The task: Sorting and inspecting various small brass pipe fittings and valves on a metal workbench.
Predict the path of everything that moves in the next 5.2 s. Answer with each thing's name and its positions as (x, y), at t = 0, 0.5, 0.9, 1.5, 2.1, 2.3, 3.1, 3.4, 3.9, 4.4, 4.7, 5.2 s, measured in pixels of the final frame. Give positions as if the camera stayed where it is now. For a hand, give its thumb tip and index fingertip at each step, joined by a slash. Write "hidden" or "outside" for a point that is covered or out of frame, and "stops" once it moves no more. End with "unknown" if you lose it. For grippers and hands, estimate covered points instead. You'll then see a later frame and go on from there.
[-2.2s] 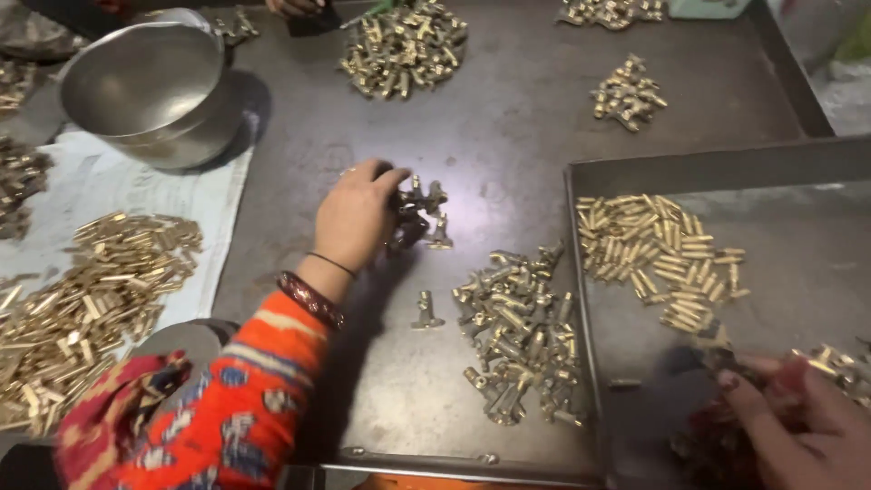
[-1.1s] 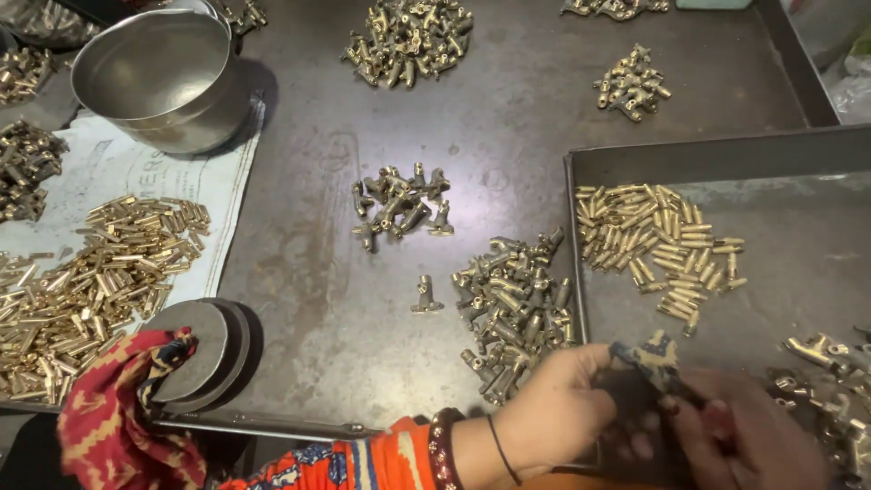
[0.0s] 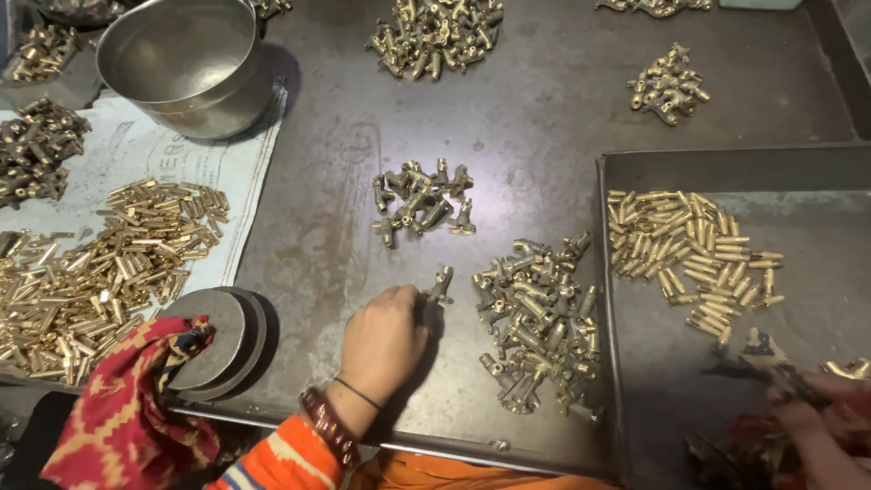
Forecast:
red and navy patterned rag: (769, 408) (772, 411) (775, 410) (774, 405) (768, 415) (765, 414) (678, 421) (673, 435) (776, 400) (768, 406) (767, 403) (759, 408)
T-shaped brass valve body: (441, 287) (452, 265) (451, 264) (452, 173) hidden hidden hidden hidden hidden hidden hidden hidden
left hand: (416, 321)/(415, 305) (439, 288)/(433, 249) (438, 291)/(432, 272) (438, 194)/(456, 182) (642, 408)/(650, 398) (649, 397)/(645, 391) (633, 425)/(666, 400) (628, 424)/(660, 413) (537, 373)/(544, 342) (528, 369)/(528, 341) (546, 379)/(550, 344) (494, 341)/(485, 314)
right hand: (782, 401)/(793, 392) (774, 403)/(779, 384) (776, 406)/(778, 388) (789, 410)/(780, 396) (771, 391)/(772, 377) (771, 402)/(778, 385) (703, 430)/(706, 401) (707, 436)/(702, 438) (787, 396)/(816, 385) (773, 402)/(775, 387) (763, 400)/(780, 391) (762, 401)/(768, 393)

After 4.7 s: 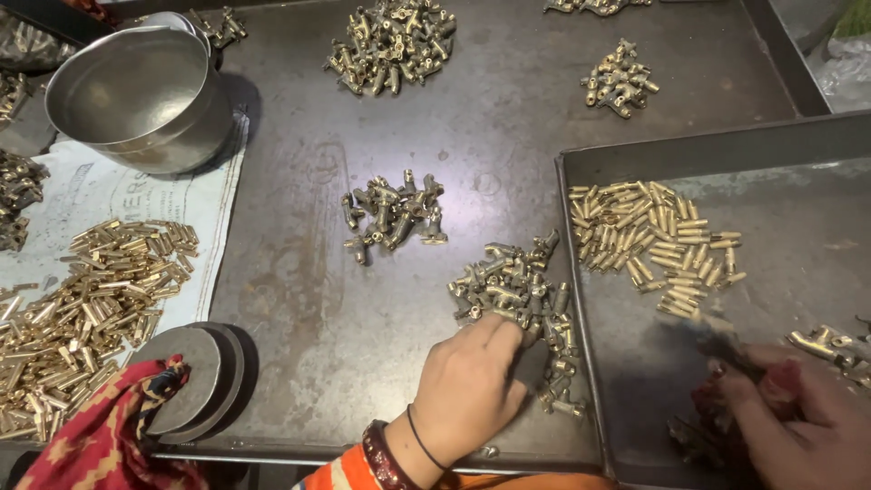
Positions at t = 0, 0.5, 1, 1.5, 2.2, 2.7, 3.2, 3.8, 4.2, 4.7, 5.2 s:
red and navy patterned rag: (732, 378) (724, 384) (728, 382) (729, 389) (712, 380) (707, 378) (655, 371) (770, 374) (653, 416) (751, 396) (734, 395)
T-shaped brass valve body: hidden (467, 314) (452, 331) (451, 342) (429, 319) (391, 205) hidden hidden hidden hidden hidden
small brass pin: hidden hidden hidden hidden hidden hidden hidden (690, 347) (601, 335) (511, 323) (471, 343)
left hand: (518, 380)/(518, 345) (466, 348)/(454, 322) (417, 340)/(415, 328) (420, 350)/(422, 343) (412, 317)/(417, 297) (391, 220)/(386, 194) (650, 261)/(644, 263) (633, 368)/(689, 338) (617, 439)/(645, 407) (471, 345)/(487, 324) (454, 346)/(459, 338)
right hand: (728, 376)/(742, 365) (726, 377)/(731, 368) (732, 381)/(741, 363) (729, 382)/(734, 365) (718, 378)/(719, 359) (710, 377)/(718, 348) (666, 395)/(668, 373) (781, 366)/(782, 362) (709, 440)/(692, 394) (758, 373)/(791, 373) (733, 380)/(741, 378)

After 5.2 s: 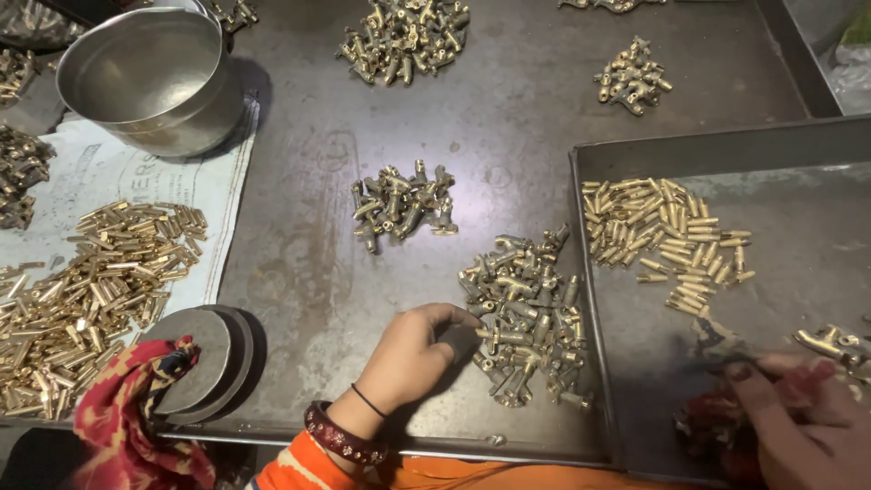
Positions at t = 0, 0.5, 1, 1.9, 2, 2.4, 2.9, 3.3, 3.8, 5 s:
red and navy patterned rag: (746, 392) (734, 389) (788, 389) (773, 403) (694, 393) (673, 420) (801, 372) (757, 381) (759, 370) (755, 372)
T-shaped brass valve body: hidden (505, 323) (388, 187) hidden hidden hidden hidden hidden hidden hidden
T-shaped brass valve body: hidden hidden hidden hidden hidden hidden hidden (485, 359) (455, 323) (469, 316)
left hand: (468, 334)/(473, 327) (475, 344)/(496, 307) (379, 227)/(390, 199) (664, 388)/(706, 363) (639, 408)/(686, 390) (625, 433)/(651, 395) (461, 338)/(476, 315) (469, 411)/(476, 383) (426, 364)/(425, 343) (447, 333)/(451, 315)
right hand: (746, 376)/(754, 375) (733, 370)/(726, 362) (810, 366)/(798, 372) (805, 404)/(815, 398) (716, 405)/(737, 388) (684, 416)/(684, 411) (786, 347)/(757, 354) (769, 358)/(781, 359) (774, 361)/(786, 365) (761, 363)/(780, 363)

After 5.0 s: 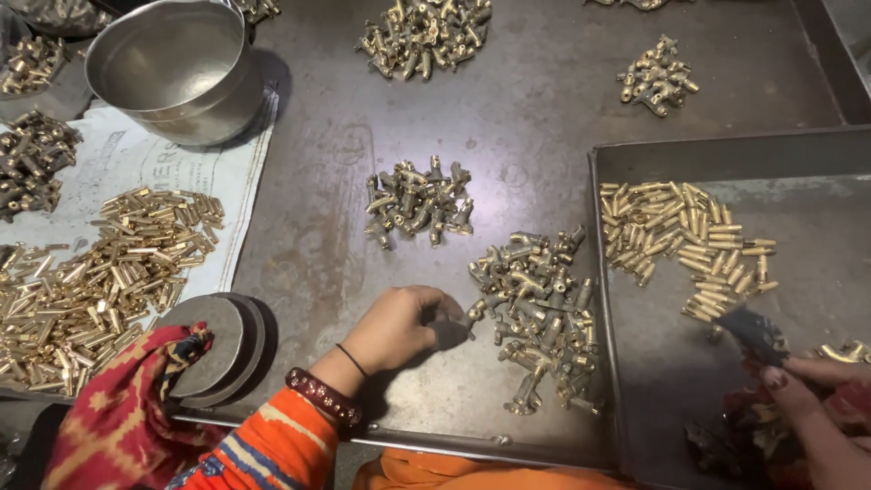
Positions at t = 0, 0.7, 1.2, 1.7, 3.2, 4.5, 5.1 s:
red and navy patterned rag: (765, 384) (795, 371) (834, 392) (721, 420) (781, 373) (795, 380) (795, 367)
left hand: (451, 332)/(455, 314) (566, 226)/(595, 190) (701, 316)/(694, 321) (659, 423)/(691, 409) (479, 253)/(493, 240) (619, 248)/(634, 233) (689, 355)/(712, 334)
right hand: (771, 375)/(792, 375) (824, 387)/(835, 385) outside (821, 400)/(809, 391) (782, 387)/(790, 382) (809, 387)/(811, 389) (801, 384)/(801, 393)

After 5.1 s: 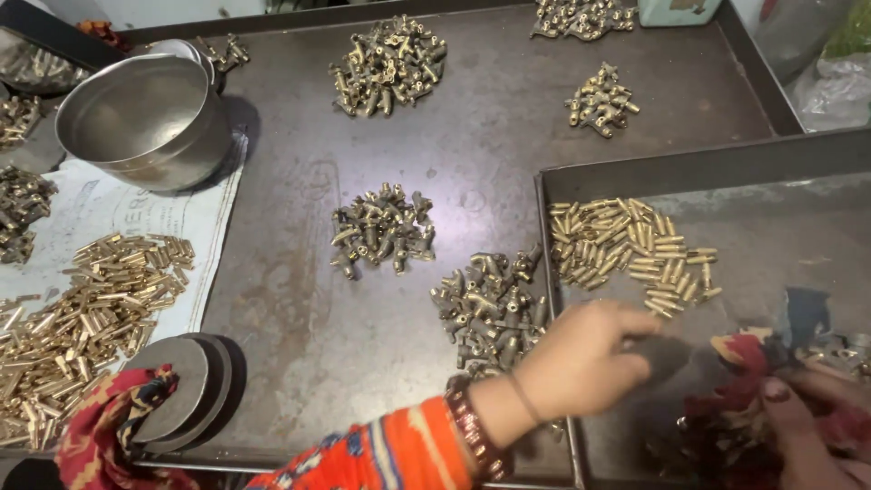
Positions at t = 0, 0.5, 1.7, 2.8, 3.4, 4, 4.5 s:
red and navy patterned rag: (755, 370) (674, 375) (730, 376) (727, 369) (699, 390) (711, 377) (716, 393)
T-shaped brass valve body: hidden hidden (442, 307) (437, 248) (435, 242) hidden hidden
left hand: (641, 364)/(661, 342) (600, 404)/(601, 415) (427, 332)/(426, 315) (434, 283)/(429, 254) (437, 275)/(453, 251) (416, 285)/(430, 261) (405, 276)/(414, 281)
right hand: (761, 387)/(763, 396) (645, 434)/(639, 418) (729, 381)/(740, 378) (725, 389)/(735, 380) (720, 388)/(726, 380) (720, 388)/(708, 370) (730, 391)/(740, 386)

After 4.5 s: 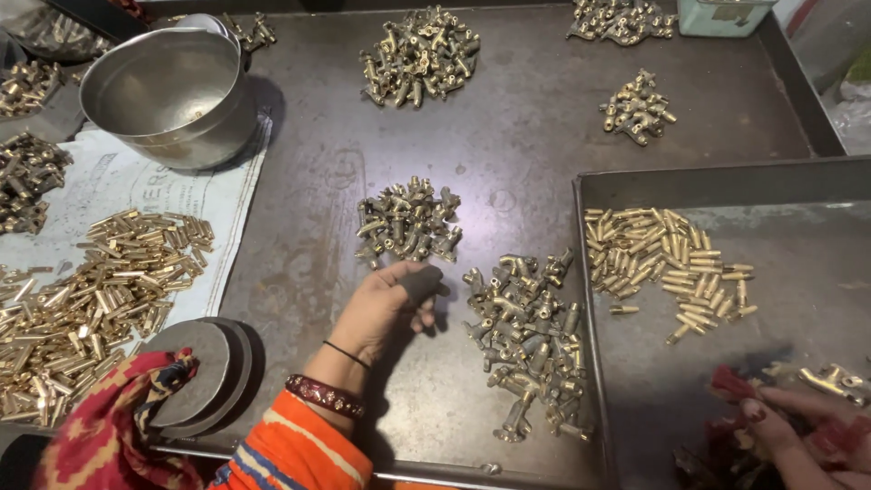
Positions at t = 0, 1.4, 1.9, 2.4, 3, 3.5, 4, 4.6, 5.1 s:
red and navy patterned rag: (742, 408) (786, 401) hidden hidden (684, 384) stops
small brass pin: hidden (727, 344) hidden hidden (546, 292) (468, 252) hidden hidden hidden
left hand: (430, 274)/(438, 279) (720, 368)/(727, 350) (679, 423)/(702, 407) (667, 409)/(686, 373) (518, 320)/(535, 285) (448, 269)/(456, 246) (456, 307)/(462, 285) (455, 293)/(460, 274) (461, 280)/(464, 232)
right hand: (757, 407)/(767, 402) (809, 416)/(804, 404) unknown

